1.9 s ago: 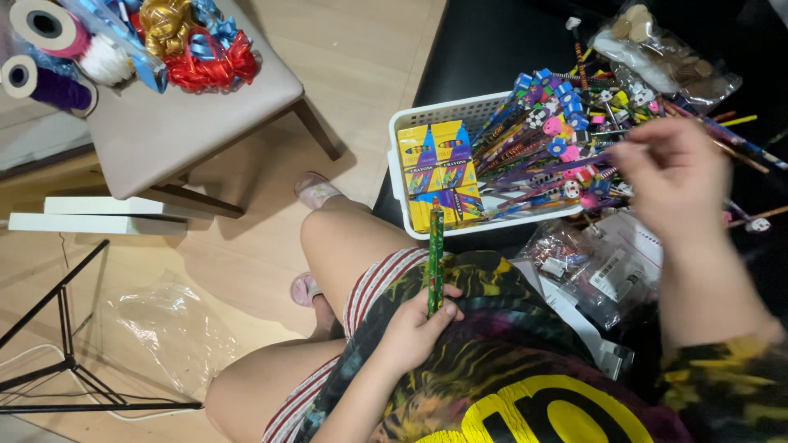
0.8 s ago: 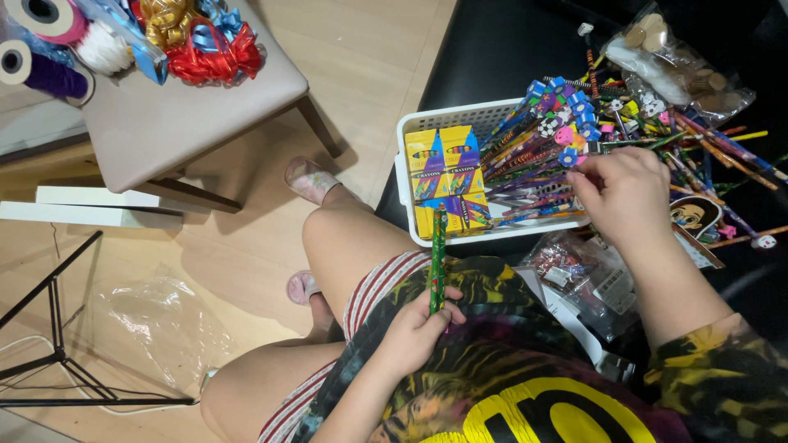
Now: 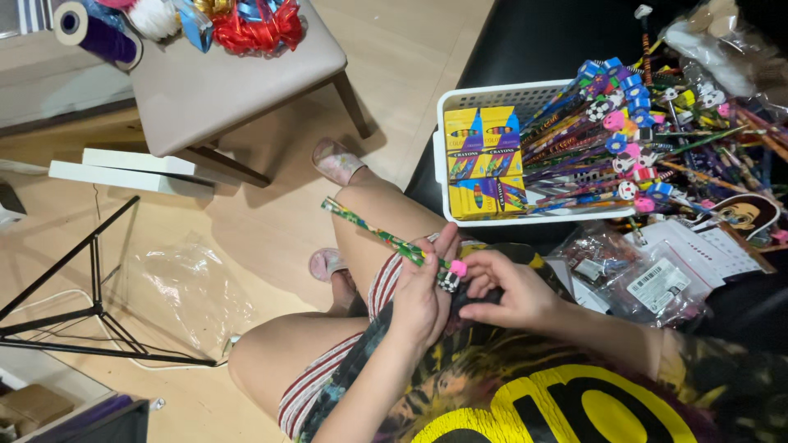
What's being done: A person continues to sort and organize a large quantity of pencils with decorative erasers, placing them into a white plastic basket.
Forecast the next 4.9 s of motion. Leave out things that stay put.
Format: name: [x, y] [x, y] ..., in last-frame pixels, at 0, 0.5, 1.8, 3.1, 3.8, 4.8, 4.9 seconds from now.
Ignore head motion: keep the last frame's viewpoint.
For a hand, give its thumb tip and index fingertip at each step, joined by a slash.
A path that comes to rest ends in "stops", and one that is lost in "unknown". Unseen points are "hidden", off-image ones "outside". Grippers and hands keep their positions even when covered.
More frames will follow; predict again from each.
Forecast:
green pencils with pink and soccer ball erasers: [394, 242] [512, 226] [571, 197] stops
pencil with white eraser topper: hidden hidden hidden hidden hidden [783, 81] [693, 131]
green pencil with yellow eraser: hidden hidden hidden hidden [730, 97] [765, 107] [728, 151]
green pencil with white eraser: hidden hidden hidden hidden hidden [786, 101] [713, 158]
pencil with purple and green eraser: hidden hidden hidden hidden hidden [772, 112] [720, 163]
left hand: [434, 259]/[431, 255] [458, 279]/[442, 249] [456, 280]/[447, 254] [451, 274]/[448, 252] [451, 277]/[448, 255] [472, 293]/[465, 262] [494, 309]/[476, 259]
right hand: [467, 323]/[466, 268] [555, 245]/[564, 212] [620, 200]/[645, 159] [660, 169]/[712, 137] [719, 160]/[731, 131] outside [692, 206]/[704, 170]

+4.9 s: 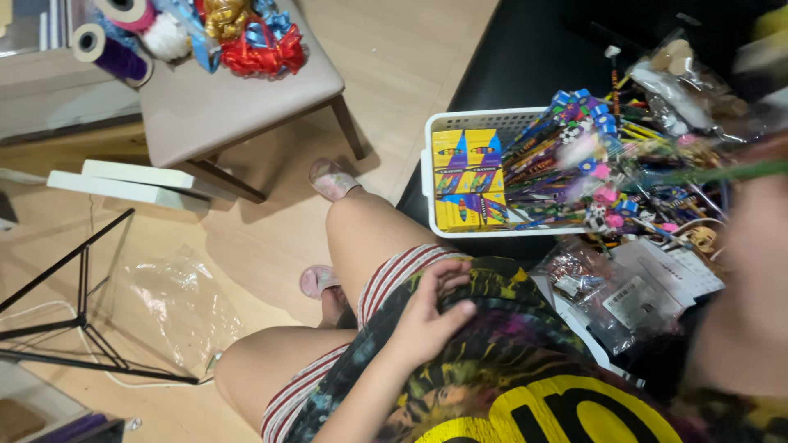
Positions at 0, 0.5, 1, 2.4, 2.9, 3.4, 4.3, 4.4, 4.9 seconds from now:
pencil with white eraser topper: [653, 154] [425, 255] [401, 266] [424, 307] [423, 306] [415, 305] [429, 285] [432, 272] [493, 278]
green pencil with yellow eraser: [683, 172] [410, 255] [382, 270] [403, 316] [403, 315] [395, 314] [411, 301] [412, 292] [459, 298]
green pencil with white eraser: [671, 178] [376, 282] [357, 281] [384, 332] [383, 330] [376, 330] [394, 314] [391, 303] [439, 314]
pencil with purple and green eraser: [677, 183] [385, 306] [349, 314] [375, 356] [374, 354] [369, 352] [390, 335] [396, 322] [423, 335]
left hand: [475, 316]/[459, 268] [432, 278]/[390, 233] [406, 271]/[378, 251] [419, 321]/[426, 294] [419, 319]/[425, 295] [412, 317]/[418, 294] [434, 300]/[443, 279] [439, 295]/[451, 279] [473, 314]/[481, 277]
right hand: [656, 222]/[664, 189] [430, 309]/[421, 269] [453, 305]/[442, 266] [566, 219]/[571, 200] [548, 235]/[563, 199] [540, 210]/[532, 218] [524, 215]/[531, 212] [517, 214]/[523, 210] [500, 291]/[488, 284]

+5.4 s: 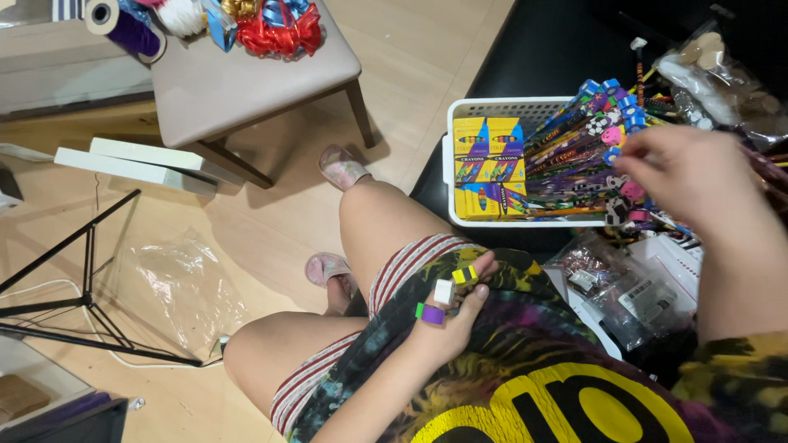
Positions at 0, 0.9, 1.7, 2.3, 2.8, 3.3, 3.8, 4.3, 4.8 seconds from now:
green pencil with yellow eraser: [464, 277] [493, 283] [590, 182] [575, 194] [575, 194] [575, 194] [575, 194] hidden hidden
green pencil with white eraser: [445, 293] [465, 314] [495, 275] [522, 281] [662, 148] [579, 164] hidden hidden hidden
pencil with purple and green eraser: [430, 314] [450, 328] [441, 319] [465, 321] [451, 319] [462, 310] [559, 252] [583, 150] [574, 154]
left hand: [486, 295]/[491, 262] [498, 298]/[505, 286] [494, 297]/[500, 264] [506, 306]/[517, 275] [494, 297]/[509, 274] [505, 296]/[516, 278] [537, 300]/[532, 257] [494, 276]/[494, 250] [469, 277]/[473, 253]
right hand: [622, 169]/[626, 167] [483, 326]/[457, 309] [600, 170]/[609, 155] [541, 315]/[525, 256] [673, 125]/[682, 117] [591, 164]/[607, 139] [574, 254]/[562, 243] [593, 151]/[607, 135] [512, 277]/[507, 284]

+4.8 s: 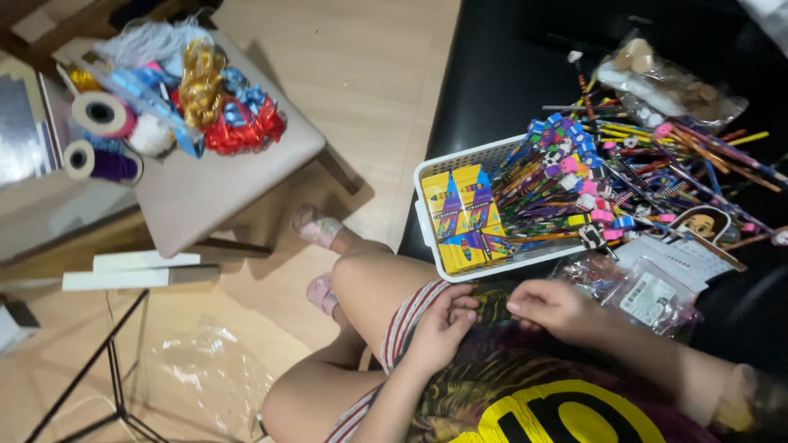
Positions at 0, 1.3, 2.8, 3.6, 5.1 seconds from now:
white plastic basket: [510, 204] [488, 179] [492, 177] [494, 175] [485, 182]
green pencil with soccer ball eraser: hidden hidden hidden [714, 131] [470, 242]
orange pencil with yellow eraser: hidden hidden hidden [709, 122] [457, 243]
orange pencil with pink eraser: hidden hidden hidden [719, 141] [481, 276]
pencil pair with pink and blue erasers: hidden hidden hidden [728, 133] [472, 274]
left hand: [475, 321]/[473, 295] [388, 327]/[398, 301] [437, 209]/[396, 190] [434, 211]/[404, 187] [489, 252]/[484, 245]
right hand: [514, 316]/[511, 322] [505, 221]/[495, 222] [677, 134]/[697, 128] [743, 162]/[728, 137] [545, 331]/[525, 308]

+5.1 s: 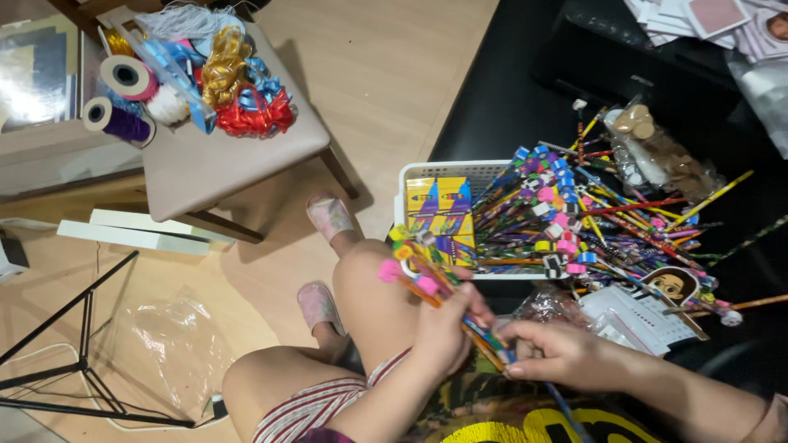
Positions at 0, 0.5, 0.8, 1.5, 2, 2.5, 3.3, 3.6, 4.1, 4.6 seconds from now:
plain blue pencil: [557, 396] [577, 279] hidden hidden hidden hidden hidden hidden hidden hidden
green pencil with soccer ball eraser: [453, 278] [444, 279] [453, 285] [512, 262] [500, 195] hidden hidden hidden hidden hidden
orange pencil with yellow eraser: [441, 277] [428, 271] [444, 278] [454, 286] [450, 281] [466, 286] [543, 239] [512, 247] [512, 248] hidden
pencil with red and green eraser: [443, 289] [426, 283] [438, 288] [449, 297] [443, 291] [458, 293] [447, 293] [445, 286] [506, 305] [566, 214]
orange pencil with pink eraser: [458, 314] [442, 310] [447, 313] [453, 314] [448, 310] [458, 316] [452, 315] [453, 315] [493, 332] [456, 316]
pencil pair with pink and blue erasers: [449, 310] [438, 310] [441, 313] [451, 320] [449, 315] [456, 317] [450, 318] [451, 317] [488, 329] [454, 319]
left hand: [470, 292]/[467, 284] [454, 291]/[460, 275] [464, 300]/[475, 278] [473, 310]/[491, 302] [466, 303]/[482, 287] [479, 317]/[494, 308] [471, 309]/[488, 290] [471, 307]/[484, 286] [523, 333]/[526, 352] [463, 292]/[478, 279]
right hand: [512, 382]/[498, 355] [625, 241]/[636, 217] unknown

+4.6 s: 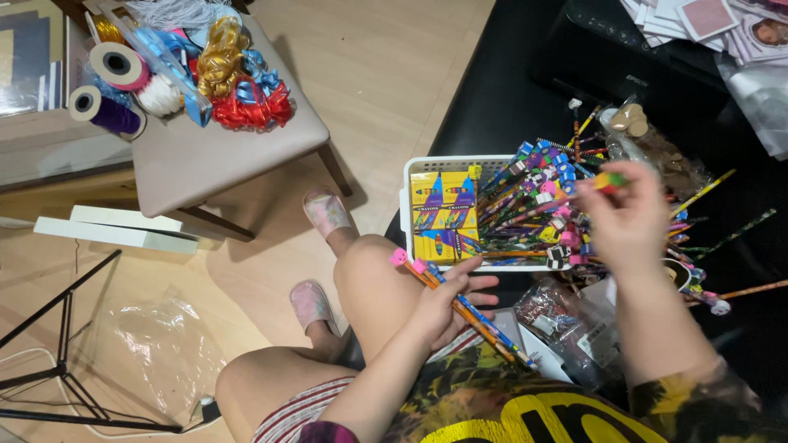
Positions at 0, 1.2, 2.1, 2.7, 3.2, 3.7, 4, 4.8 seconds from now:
orange pencil with pink eraser: [462, 304] [466, 309] [465, 287] [546, 241] [514, 213] [504, 216] stops
left hand: [469, 281]/[483, 268] [480, 293]/[491, 274] [469, 285]/[464, 276] [469, 289]/[469, 281] [467, 293]/[469, 277] [482, 305]/[486, 283] [480, 306]/[486, 286] [474, 304]/[480, 283]
right hand: [580, 195]/[601, 176] [494, 185]/[481, 176] [541, 234]/[544, 209] [598, 223]/[603, 208] [540, 210]/[542, 201] [522, 251]/[520, 232] [503, 238]/[497, 223] [495, 199]/[503, 188]

